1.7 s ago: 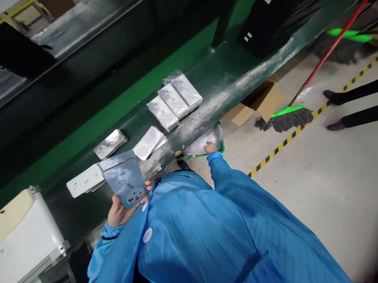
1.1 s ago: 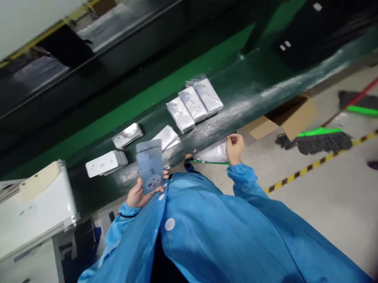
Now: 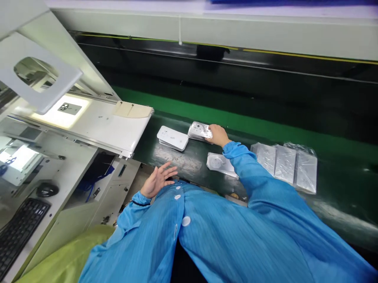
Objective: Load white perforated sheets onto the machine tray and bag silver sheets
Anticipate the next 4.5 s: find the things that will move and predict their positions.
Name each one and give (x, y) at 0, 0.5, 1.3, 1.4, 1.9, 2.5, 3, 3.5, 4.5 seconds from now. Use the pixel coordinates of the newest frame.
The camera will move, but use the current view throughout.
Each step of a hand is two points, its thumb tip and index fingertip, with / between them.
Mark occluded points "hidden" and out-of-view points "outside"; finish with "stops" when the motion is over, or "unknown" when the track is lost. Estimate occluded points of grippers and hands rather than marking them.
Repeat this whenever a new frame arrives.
white perforated sheet: (172, 137) (172, 137) (170, 135) (169, 136) (128, 123) (122, 125) (120, 124) (112, 121) (112, 121)
left hand: (157, 164)/(171, 162) (153, 167)/(166, 165) (130, 168)/(144, 165) (128, 168)/(141, 165) (124, 167)/(133, 164) (116, 167)/(129, 163) (116, 167)/(129, 163) (121, 166)/(135, 163) (168, 170)/(179, 170)
right hand: (205, 137)/(207, 130) (193, 137)/(194, 131) (175, 145)/(175, 143) (173, 145)/(174, 144) (138, 129)/(136, 126) (123, 139)/(125, 129) (122, 138)/(124, 128) (178, 138)/(178, 135) (221, 164)/(223, 156)

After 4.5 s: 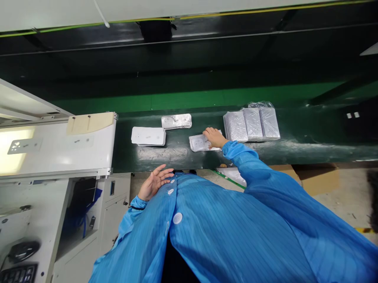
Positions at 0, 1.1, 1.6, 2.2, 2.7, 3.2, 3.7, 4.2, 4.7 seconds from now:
bunch of silver patterned sheets: (204, 141) (203, 142) (201, 142) (203, 139) (172, 162) (142, 171) (107, 200) (50, 209) (90, 185)
clear plastic bag: (204, 141) (204, 141) (202, 141) (204, 137) (178, 154) (159, 156) (136, 175) (103, 177) (108, 166)
right hand: (203, 143)/(203, 135) (206, 148)/(203, 140) (206, 146)/(201, 138) (205, 144)/(199, 134) (185, 161)/(170, 158) (168, 139)/(172, 138) (133, 151)/(141, 152) (89, 155)/(97, 156) (99, 144)/(107, 144)

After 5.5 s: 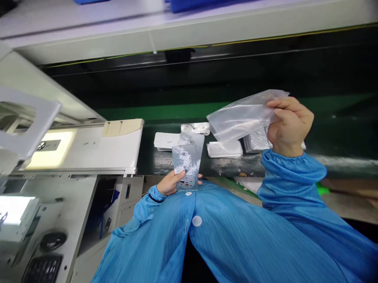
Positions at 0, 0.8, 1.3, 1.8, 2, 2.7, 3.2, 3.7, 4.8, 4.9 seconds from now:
bunch of silver patterned sheets: (187, 164) (243, 169) (219, 172) (240, 167) (222, 163) (97, 185) (77, 184) (76, 181) (94, 160) (118, 161)
clear plastic bag: (245, 116) (282, 188) (278, 188) (278, 188) (278, 188) hidden hidden hidden hidden hidden
white perforated sheet: (166, 141) (166, 141) (166, 141) (166, 141) (166, 141) (153, 137) (121, 150) (116, 146) (98, 142) (98, 142)
left hand: (187, 172)/(197, 172) (238, 181)/(235, 181) (228, 184)/(224, 184) (232, 179)/(231, 180) (209, 177)/(211, 174) (124, 194)/(135, 188) (110, 195)/(123, 188) (107, 193)/(119, 187) (139, 177)/(149, 175) (151, 174)/(158, 170)
right hand: (273, 106)/(269, 107) (257, 176)/(259, 175) unknown

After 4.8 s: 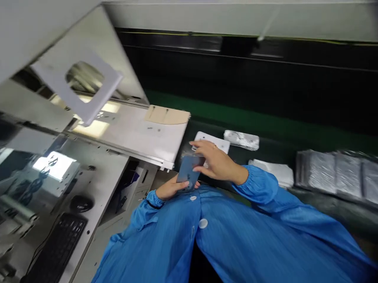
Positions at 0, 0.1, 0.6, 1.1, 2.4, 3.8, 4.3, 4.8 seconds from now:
bunch of silver patterned sheets: (190, 169) (205, 176) (248, 139) (237, 139) (240, 140) stops
white perforated sheet: (213, 142) (213, 142) (213, 142) (213, 142) (213, 142) (209, 133) (175, 132) (164, 139)
left hand: (191, 182)/(197, 182) (204, 184)/(207, 179) (211, 179)/(208, 171) (209, 188)/(207, 180) (206, 192)/(206, 184) (194, 186)/(195, 180) (177, 182)/(182, 176) (171, 178)/(175, 173)
right hand: (194, 167)/(191, 161) (207, 177)/(203, 174) (242, 136)/(252, 138) (234, 137)/(238, 136) (232, 142)/(225, 132) (216, 135)/(215, 134) (187, 136)/(181, 133) (168, 145)/(164, 139)

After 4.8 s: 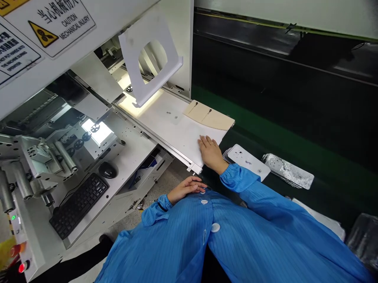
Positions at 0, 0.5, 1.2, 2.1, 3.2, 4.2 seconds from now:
white perforated sheet: (200, 141) (199, 135) (197, 130) stops
bagged bunch of silver sheets: (321, 219) (321, 219) (321, 219) (321, 219) (321, 219) (325, 230)
left hand: (198, 185)/(202, 181) (197, 184)/(201, 179) (197, 184)/(201, 179) (200, 188)/(203, 183) (183, 135)/(178, 127) (231, 202)/(233, 199)
right hand: (200, 148)/(197, 140) (194, 153)/(196, 141) (195, 151)/(197, 140) (195, 152)/(198, 140) (264, 190)/(265, 182) (296, 209)/(301, 206)

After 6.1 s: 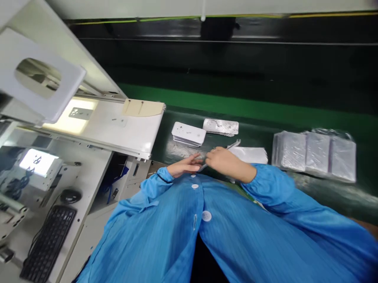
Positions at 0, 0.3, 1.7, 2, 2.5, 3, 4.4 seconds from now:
bagged bunch of silver sheets: (211, 157) (181, 154) (132, 185) (127, 184) (146, 160) (127, 167) (111, 164)
white perforated sheet: (189, 132) (189, 132) (189, 132) (189, 132) (189, 132) (189, 132) (138, 127)
left hand: (200, 171)/(205, 163) (192, 174)/(194, 166) (155, 193)/(186, 160) (154, 195)/(183, 166) (160, 167)/(183, 170) (147, 181)/(159, 177) (127, 179)/(138, 177)
right hand: (209, 160)/(209, 165) (182, 157)/(178, 158) (156, 161)/(159, 168) (144, 161)/(155, 163) (172, 116)/(173, 115) (192, 143)/(190, 138) (136, 139)/(136, 132)

